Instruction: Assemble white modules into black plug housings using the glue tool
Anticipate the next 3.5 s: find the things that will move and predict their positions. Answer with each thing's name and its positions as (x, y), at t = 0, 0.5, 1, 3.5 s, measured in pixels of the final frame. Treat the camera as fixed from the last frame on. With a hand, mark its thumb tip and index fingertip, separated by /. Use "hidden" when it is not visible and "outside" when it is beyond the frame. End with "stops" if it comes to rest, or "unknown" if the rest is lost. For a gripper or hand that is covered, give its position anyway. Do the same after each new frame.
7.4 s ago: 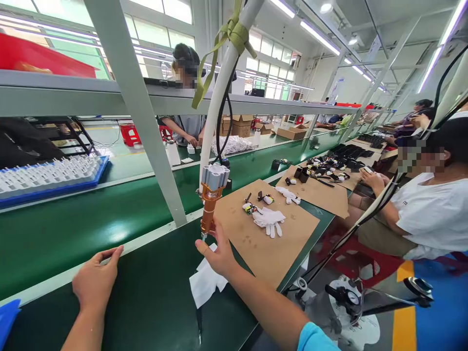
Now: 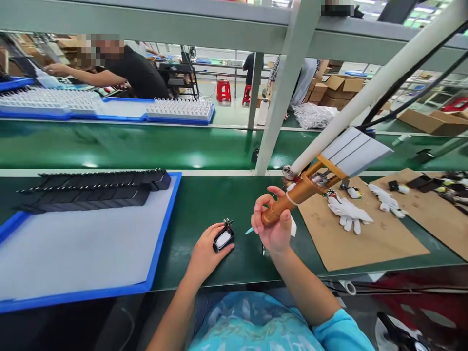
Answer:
black plug housing with white module: (223, 238) (227, 241) (230, 243) (246, 229)
black plug housing with white module: (255, 155) (255, 155) (255, 155) (268, 178)
left hand: (232, 243)/(229, 225) (234, 244)/(230, 231) (234, 246)/(232, 232) (251, 183)/(246, 169)
right hand: (288, 208)/(270, 190) (280, 210)/(266, 194) (286, 213)/(268, 197) (306, 208)/(288, 196)

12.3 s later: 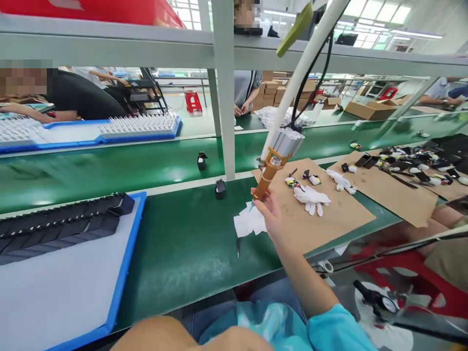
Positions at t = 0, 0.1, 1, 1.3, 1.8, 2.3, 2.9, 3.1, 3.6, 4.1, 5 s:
gold pneumatic glue tool: (273, 164) (276, 165) (273, 177) (271, 176) (270, 182) (264, 185) (259, 187) (257, 187) (254, 189) (253, 191) (250, 193)
black plug housing with white module: (202, 161) (202, 161) (180, 160) (199, 237) (207, 252) (208, 252) (203, 253) (204, 253) (204, 253) (202, 255) (211, 251)
right hand: (257, 201)/(261, 187) (258, 202)/(261, 187) (259, 213)/(259, 194) (260, 213)/(259, 194) (259, 208)/(249, 196) (255, 207)/(238, 188) (248, 210)/(232, 195) (245, 211)/(229, 197) (241, 214)/(230, 200) (240, 214)/(229, 199) (241, 217)/(226, 205)

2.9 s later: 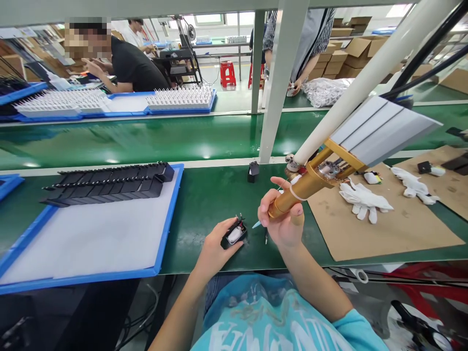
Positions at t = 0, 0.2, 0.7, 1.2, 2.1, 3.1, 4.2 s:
gold pneumatic glue tool: (316, 176) (313, 177) (310, 179) (309, 180) (307, 183) (321, 176) (322, 175)
black plug housing with white module: (235, 233) (235, 233) (237, 234) (235, 235) (244, 234) (241, 224) (244, 228)
left hand: (240, 241)/(238, 219) (240, 239)/(239, 223) (244, 239)/(239, 226) (242, 240)/(237, 229) (253, 233)/(248, 223) (239, 224)/(248, 215) (245, 230)/(246, 220)
right hand: (299, 203)/(274, 180) (294, 203)/(271, 182) (291, 206)/(273, 186) (290, 206)/(273, 185) (293, 210)/(270, 192) (316, 203)/(294, 186) (319, 202)/(297, 185)

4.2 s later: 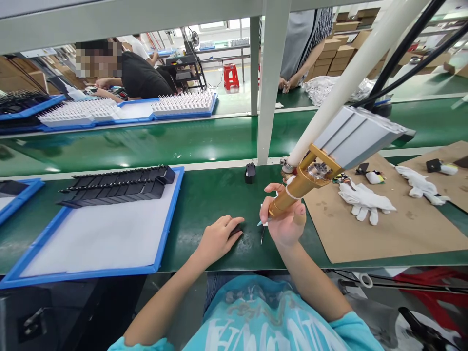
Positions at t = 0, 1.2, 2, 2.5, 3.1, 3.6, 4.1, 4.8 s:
gold pneumatic glue tool: (307, 176) (311, 177) (313, 177) (313, 179) (299, 177) (299, 177) (297, 178) (291, 180)
black plug housing with white module: (250, 173) (250, 173) (251, 171) (238, 228) (239, 229) (239, 232) (239, 230) (244, 231)
black plug housing with white module: (236, 229) (176, 193) hidden hidden hidden hidden hidden hidden
left hand: (240, 231)/(242, 221) (183, 194)/(177, 187) (260, 178)/(252, 164) (244, 239)/(244, 215) (246, 237)/(242, 220) (246, 237)/(243, 221) (245, 235)/(242, 220) (252, 234)/(249, 218)
right hand: (303, 204)/(285, 186) (309, 202)/(294, 183) (310, 202)/(292, 185) (305, 205)/(293, 190) (289, 199)/(270, 184) (287, 201)/(267, 188) (283, 203)/(267, 185) (280, 206)/(261, 191)

